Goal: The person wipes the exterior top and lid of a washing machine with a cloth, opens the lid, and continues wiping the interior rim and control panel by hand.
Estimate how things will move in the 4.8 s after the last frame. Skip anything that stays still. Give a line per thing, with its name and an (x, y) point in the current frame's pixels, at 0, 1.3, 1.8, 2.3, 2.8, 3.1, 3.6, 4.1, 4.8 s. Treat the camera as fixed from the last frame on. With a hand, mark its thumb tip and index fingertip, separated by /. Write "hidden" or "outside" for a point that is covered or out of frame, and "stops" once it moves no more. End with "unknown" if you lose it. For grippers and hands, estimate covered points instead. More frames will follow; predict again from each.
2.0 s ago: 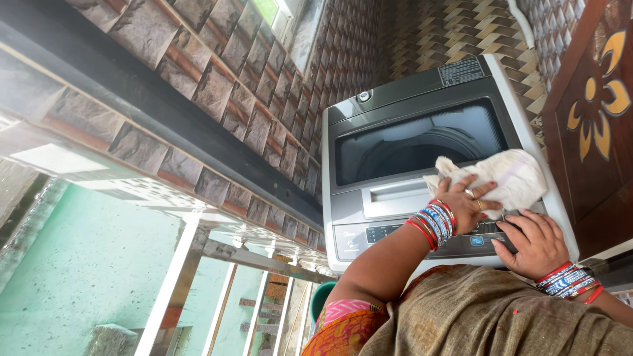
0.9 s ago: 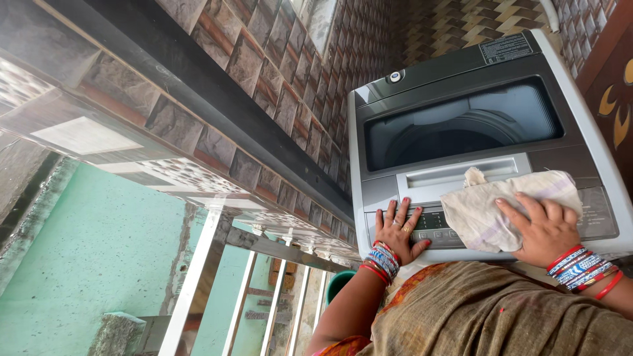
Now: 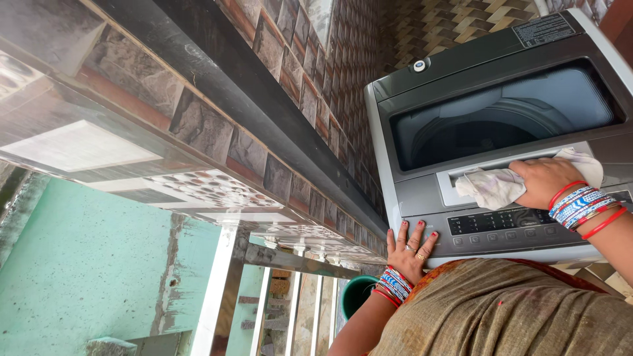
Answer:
white cleaning cloth: (519, 181) (516, 71) outside (585, 190) (582, 201) (581, 201) (582, 197) (587, 198) (519, 206)
folding washing machine lid with glass window: (504, 129) (484, 121) (495, 44) (471, 31) (457, 44) stops
left hand: (441, 268)/(437, 234) (405, 156)/(392, 146) (372, 36)/(363, 40) (364, 7)/outside (380, 73)/(355, 64) (422, 149)/(398, 127) (432, 242)/(417, 210) stops
right hand: (511, 195)/(519, 175) (521, 94)/(531, 71) (555, 141)/(578, 117) (574, 191)/(607, 166) (580, 208)/(611, 183) (588, 209)/(615, 190) (596, 209)/(619, 189) (563, 222)/(577, 193) (486, 223)/(494, 205)

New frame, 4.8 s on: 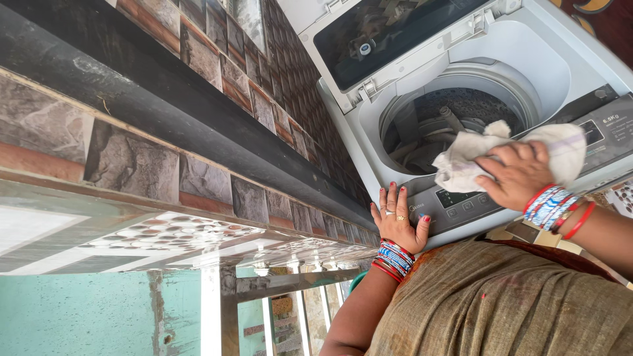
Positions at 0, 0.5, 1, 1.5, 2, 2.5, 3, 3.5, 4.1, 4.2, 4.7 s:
white cleaning cloth: (506, 156) (449, 179) (484, 164) (566, 133) (583, 104) (568, 61) (547, 25) outside (627, 51) (617, 62) (600, 21)
left hand: (428, 216)/(403, 188) (426, 213)/(406, 189) (422, 210)/(401, 187) (420, 209)/(402, 188) (415, 205)/(397, 186) (424, 204)/(406, 186) (429, 208)/(409, 190) (437, 200)/(418, 183) stops
right hand: (478, 181)/(481, 161) (416, 216)/(415, 196) (452, 194)/(457, 169) (526, 155)/(541, 135) (575, 121)/(592, 112) (579, 76)/(582, 55) (556, 38)/(557, 17) (545, 29)/(525, 20) (569, 96)/(570, 98) (565, 106)/(565, 109) (572, 61)/(561, 66)

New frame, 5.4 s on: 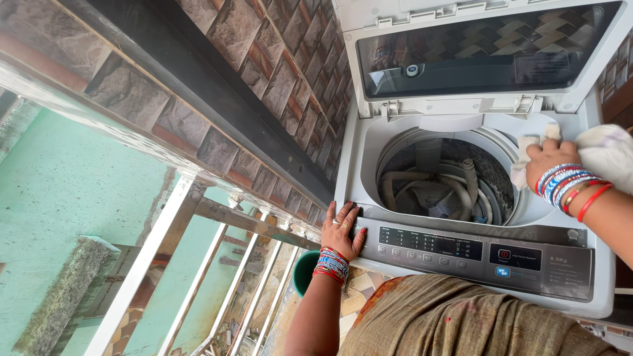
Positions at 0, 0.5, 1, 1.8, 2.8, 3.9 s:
white cleaning cloth: (579, 156) (548, 211) (457, 214) (451, 230) (391, 218) (377, 173)
left hand: (363, 229)/(357, 208) (363, 229)/(357, 207) (365, 226)/(350, 200) (353, 225)/(336, 203) (403, 237)/(388, 207) (368, 168)/(349, 144)
right hand: (539, 174)/(536, 171) (493, 218)/(502, 218) (429, 219)/(430, 210) (428, 255)/(414, 233) (423, 250)/(420, 235) (478, 250)/(486, 229)

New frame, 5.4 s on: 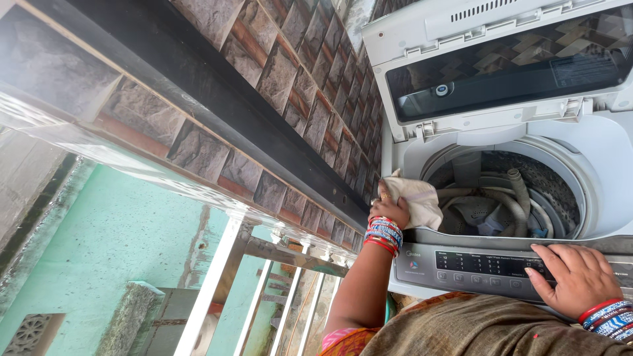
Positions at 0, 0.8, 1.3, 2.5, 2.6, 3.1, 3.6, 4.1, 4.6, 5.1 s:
white cleaning cloth: (411, 202) (408, 186) (407, 160) (402, 196) (401, 191) (401, 163) (400, 165) (400, 195) (408, 223) (412, 225)
left hand: (402, 200)/(377, 180) (400, 181)/(376, 166) (398, 155)/(377, 144) (415, 201)/(376, 171) (413, 194)/(376, 166) (409, 164)/(374, 143) (411, 171)/(377, 142) (409, 203)/(376, 168) (412, 233)/(379, 209) (426, 242)/(407, 223)
right hand: (531, 272)/(537, 245) (531, 272)/(538, 245) (533, 273)/(539, 247) (528, 271)/(535, 245) (528, 272)/(535, 246) (524, 278)/(530, 251) (520, 275)/(527, 247) (516, 271)/(524, 242) stops

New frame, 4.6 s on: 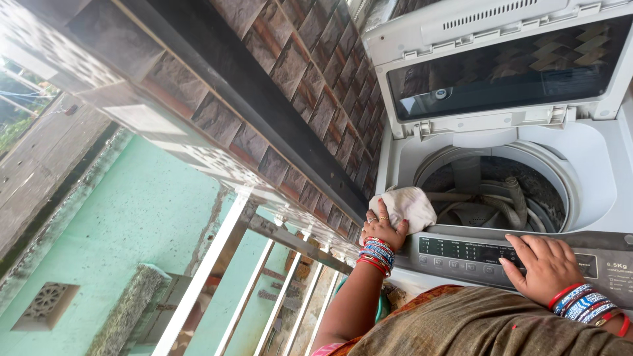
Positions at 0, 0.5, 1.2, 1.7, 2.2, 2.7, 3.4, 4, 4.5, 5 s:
white cleaning cloth: (404, 212) (407, 213) (437, 215) (408, 207) (412, 209) (410, 210) (409, 198) (410, 210) (409, 195) (399, 176)
left hand: (406, 221)/(378, 198) (418, 229)/(403, 212) (444, 236)/(429, 211) (412, 220)/(393, 199) (420, 222)/(393, 202) (416, 223)/(396, 199) (424, 211)/(403, 182) (417, 227)/(397, 200) (418, 208)/(401, 180) (412, 189)/(397, 160)
right hand: (504, 261)/(510, 234) (504, 264)/(510, 233) (505, 267)/(507, 244) (503, 267)/(503, 245) (502, 269)/(501, 247) (504, 269)/(503, 247) (501, 275)/(504, 247) (498, 276)/(501, 248) (496, 272)/(499, 245) (500, 274)/(503, 248)

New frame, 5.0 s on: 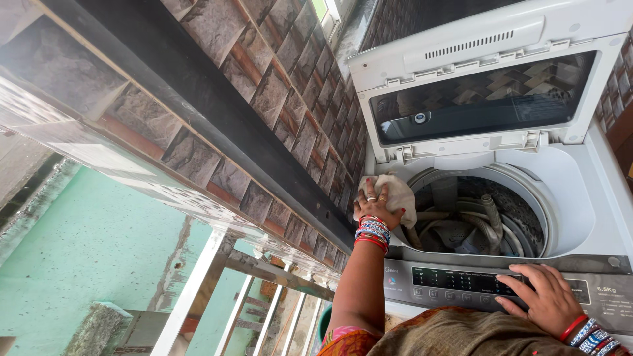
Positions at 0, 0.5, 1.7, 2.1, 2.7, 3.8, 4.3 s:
white cleaning cloth: (388, 200) (387, 178) (390, 209) (388, 186) (393, 168) (393, 214) (390, 196)
left hand: (403, 213)/(384, 183) (393, 189)/(376, 163) (395, 226)/(370, 195) (392, 200)/(361, 179) (389, 176)/(365, 156) (387, 234)/(361, 208) (388, 212)/(364, 184)
right hand: (500, 300)/(501, 272) (506, 296)/(509, 273) (514, 296)/(519, 273) (517, 300)/(522, 276) stops

